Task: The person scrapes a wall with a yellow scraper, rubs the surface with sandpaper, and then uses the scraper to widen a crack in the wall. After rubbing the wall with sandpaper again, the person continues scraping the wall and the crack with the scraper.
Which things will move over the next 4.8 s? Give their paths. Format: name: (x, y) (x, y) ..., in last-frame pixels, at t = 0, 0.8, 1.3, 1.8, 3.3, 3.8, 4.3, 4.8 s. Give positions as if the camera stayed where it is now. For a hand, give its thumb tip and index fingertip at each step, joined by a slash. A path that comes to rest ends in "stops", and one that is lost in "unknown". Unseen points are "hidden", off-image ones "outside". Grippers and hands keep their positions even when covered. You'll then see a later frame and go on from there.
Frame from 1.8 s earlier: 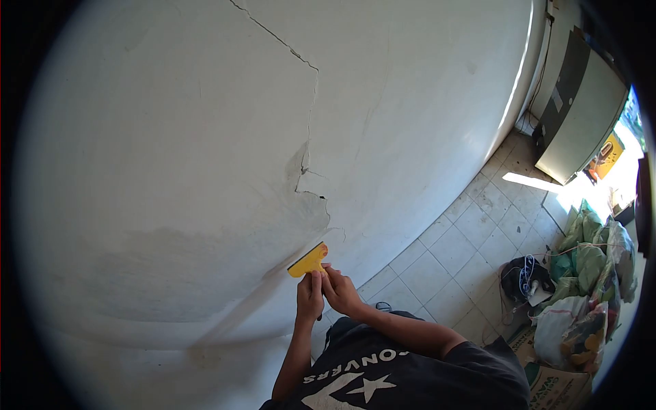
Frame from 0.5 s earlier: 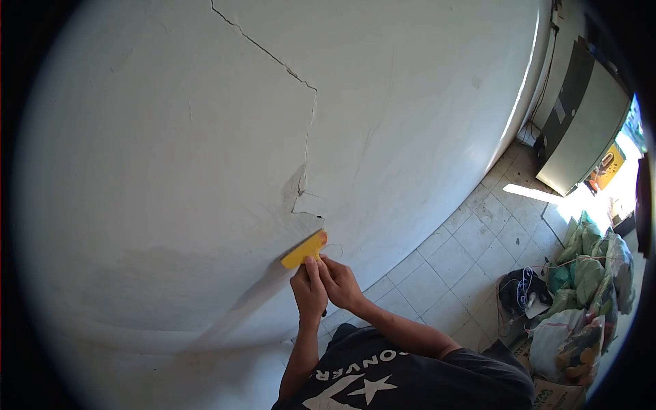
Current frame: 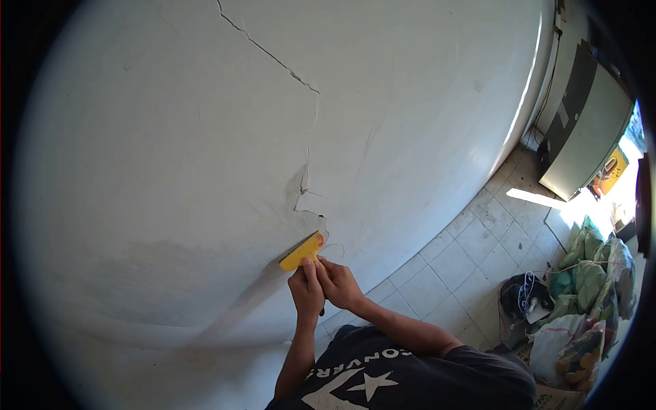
yellow scraper: (304, 253) (301, 247) (286, 240) (276, 243) (292, 256) (291, 258) (297, 258) (292, 247)
brown sandpaper piece: (322, 311) (317, 308) (310, 303) (306, 306) (310, 313) (309, 315) (315, 314) (310, 309)
left hand: (310, 257)/(322, 260) (305, 252)/(320, 255) (287, 247)/(308, 249) (277, 253)/(301, 254) (294, 260)/(308, 262) (293, 263)/(308, 267) (298, 263)/(314, 266) (293, 253)/(309, 258)
right hand: (315, 264)/(313, 260) (316, 256)/(308, 266) (300, 256)/(294, 258) (292, 256)/(287, 265) (302, 267)/(299, 269) (303, 270)/(299, 277) (306, 268)/(303, 275) (303, 259)/(298, 267)

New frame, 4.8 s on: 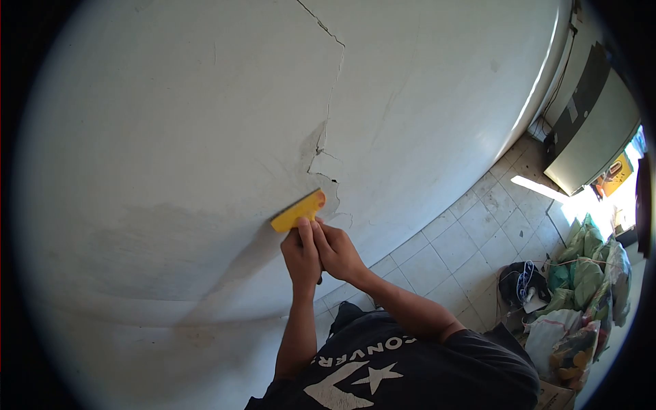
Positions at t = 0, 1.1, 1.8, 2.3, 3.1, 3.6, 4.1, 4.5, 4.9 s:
yellow scraper: (301, 213) (291, 203) (280, 216) (278, 190) (274, 177) (272, 168) (285, 181) (281, 159) (292, 168)
brown sandpaper piece: (319, 280) (317, 273) (300, 283) (298, 268) (294, 265) (297, 264) (308, 272) (294, 262) (303, 264)
left hand: (303, 219)/(319, 225) (294, 213)/(317, 218) (286, 223)/(316, 226) (282, 202)/(310, 213) (277, 189)/(308, 203) (270, 180)/(306, 196) (281, 187)/(312, 199) (282, 170)/(314, 188) (294, 171)/(323, 189)
right hand: (314, 225)/(307, 235) (305, 219)/(302, 233) (299, 230)/(295, 250) (293, 208)/(285, 230) (294, 198)/(285, 227) (293, 187)/(279, 209) (305, 192)/(289, 210) (302, 178)/(283, 200) (311, 180)/(290, 197)

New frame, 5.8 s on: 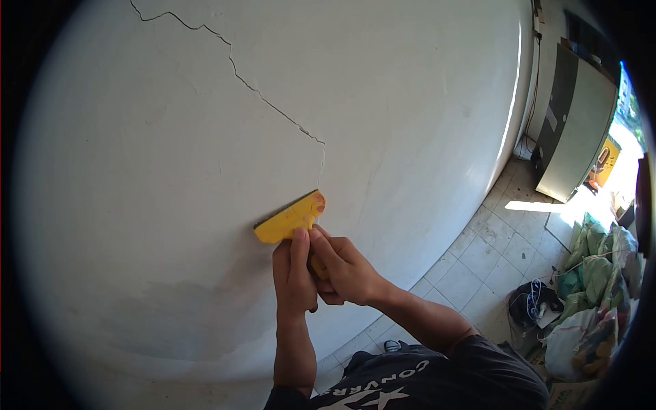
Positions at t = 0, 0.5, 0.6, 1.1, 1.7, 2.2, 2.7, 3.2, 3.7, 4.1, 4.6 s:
yellow scraper: (294, 220) (296, 218) (299, 219) (294, 209) (288, 223) (296, 240) (293, 210) (290, 236) (289, 242) (286, 243) (286, 248)
brown sandpaper piece: (313, 307) (318, 304) (320, 305) (315, 298) (311, 308) (319, 321) (311, 305) (309, 321) (309, 325) (307, 326) (306, 332)
left hand: (295, 230)/(324, 244) (296, 228)/(324, 240) (303, 230)/(328, 242) (297, 223)/(322, 236) (289, 231)/(320, 247) (299, 246)/(323, 254) (294, 222)/(320, 238) (288, 244)/(313, 252) (291, 252)/(317, 260) (285, 252)/(311, 260) (289, 255)/(309, 261)
right hand: (315, 233)/(293, 249) (319, 229)/(297, 244) (322, 233)/(299, 247) (316, 225)/(296, 245) (312, 231)/(293, 252) (319, 247)/(301, 265) (314, 225)/(291, 252) (308, 244)/(290, 262) (310, 250)/(294, 274) (304, 254)/(290, 275) (305, 254)/(294, 285)

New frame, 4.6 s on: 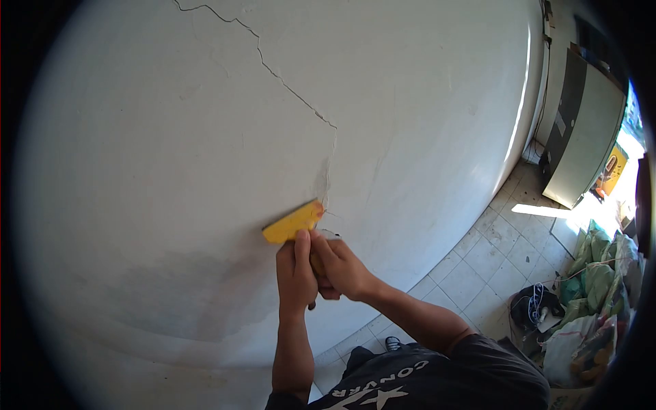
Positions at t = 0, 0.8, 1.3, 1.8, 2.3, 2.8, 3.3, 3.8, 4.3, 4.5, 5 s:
yellow scraper: (297, 223) (295, 198) (298, 211) (290, 206) (288, 214) (296, 236) (297, 194) (303, 235) (288, 217) (287, 219) (316, 275)
brown sandpaper piece: (312, 304) (309, 283) (313, 290) (308, 286) (303, 290) (313, 306) (302, 284) (318, 307) (306, 299) (306, 300) (340, 330)
left hand: (300, 229)/(318, 238) (296, 208)/(318, 222) (300, 219)/(318, 230) (293, 215)/(313, 227) (287, 221)/(311, 234) (295, 236)/(312, 243) (301, 205)/(316, 222) (304, 236)/(319, 247) (290, 225)/(309, 240) (287, 229)/(310, 245) (318, 278)/(342, 293)
right hand: (315, 230)/(302, 260) (314, 211)/(295, 242) (316, 215)/(303, 245) (309, 215)/(296, 249) (303, 222)/(293, 253) (312, 235)/(303, 263) (315, 203)/(304, 244) (318, 236)/(309, 269) (308, 223)/(298, 261) (306, 226)/(295, 261) (329, 275)/(333, 303)

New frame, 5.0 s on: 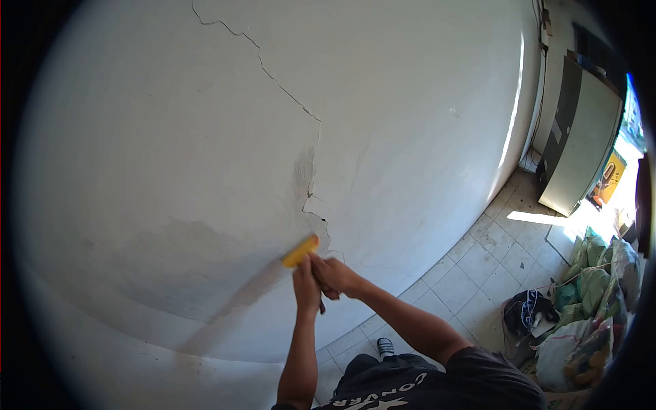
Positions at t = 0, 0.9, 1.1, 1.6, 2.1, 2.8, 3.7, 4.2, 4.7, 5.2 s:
yellow scraper: (302, 253) outside (400, 401) (462, 380) (476, 374) (439, 398) (374, 381) (347, 409) (339, 402) (353, 320)
brown sandpaper piece: (322, 306) (361, 409) (376, 408) (444, 389) (459, 400) (415, 402) outside outside (287, 409) (345, 364)
left hand: (303, 255)/(325, 272) (338, 403)/(357, 400) (347, 403)/(350, 399) (421, 386)/(421, 383) (433, 397)/(438, 396) (411, 408)/(407, 396) outside outside outside/(287, 407) (335, 359)/(335, 350)
right hand: (314, 254)/(317, 281) outside (399, 408)/(410, 399) (457, 391)/(456, 395) (468, 398)/(478, 391) (452, 400)/(457, 393) (373, 388)/(386, 376) outside/(365, 404) (343, 407)/(357, 397) (360, 329)/(362, 328)

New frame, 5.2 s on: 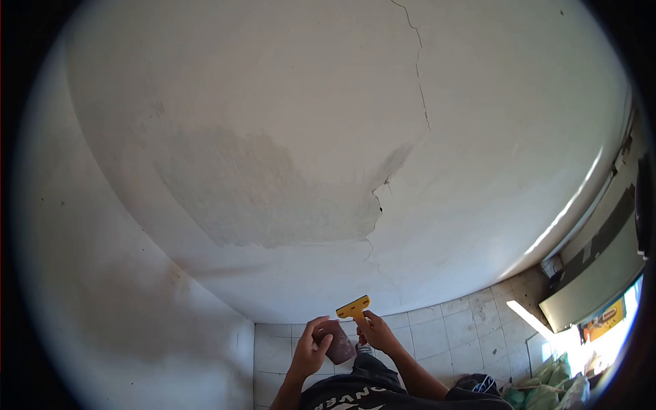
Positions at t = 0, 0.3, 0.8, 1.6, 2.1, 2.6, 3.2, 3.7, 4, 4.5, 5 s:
yellow scraper: (355, 310) (363, 264) (343, 207) (328, 196) (332, 195) (332, 196) (326, 185) (318, 176) (314, 160) (319, 176) (322, 181)
brown sandpaper piece: (335, 342) (337, 325) (324, 249) (312, 243) (316, 239) (316, 243) (313, 234) (306, 229) (300, 216) (303, 229) (307, 233)
left hand: (329, 333)/(334, 325) (331, 313)/(336, 309) (318, 217)/(329, 222) (309, 193)/(317, 211) (313, 193)/(320, 211) (312, 195)/(321, 213) (307, 185)/(315, 202) (298, 175)/(308, 195) (290, 161)/(302, 181) (297, 171)/(307, 191) (302, 176)/(312, 195)
right hand: (357, 320)/(357, 320) (365, 273)/(359, 278) (344, 215)/(336, 229) (328, 200)/(320, 215) (333, 200)/(324, 216) (332, 201)/(324, 216) (326, 193)/(320, 208) (321, 184)/(312, 200) (315, 170)/(307, 187) (319, 179)/(311, 196) (322, 184)/(314, 199)

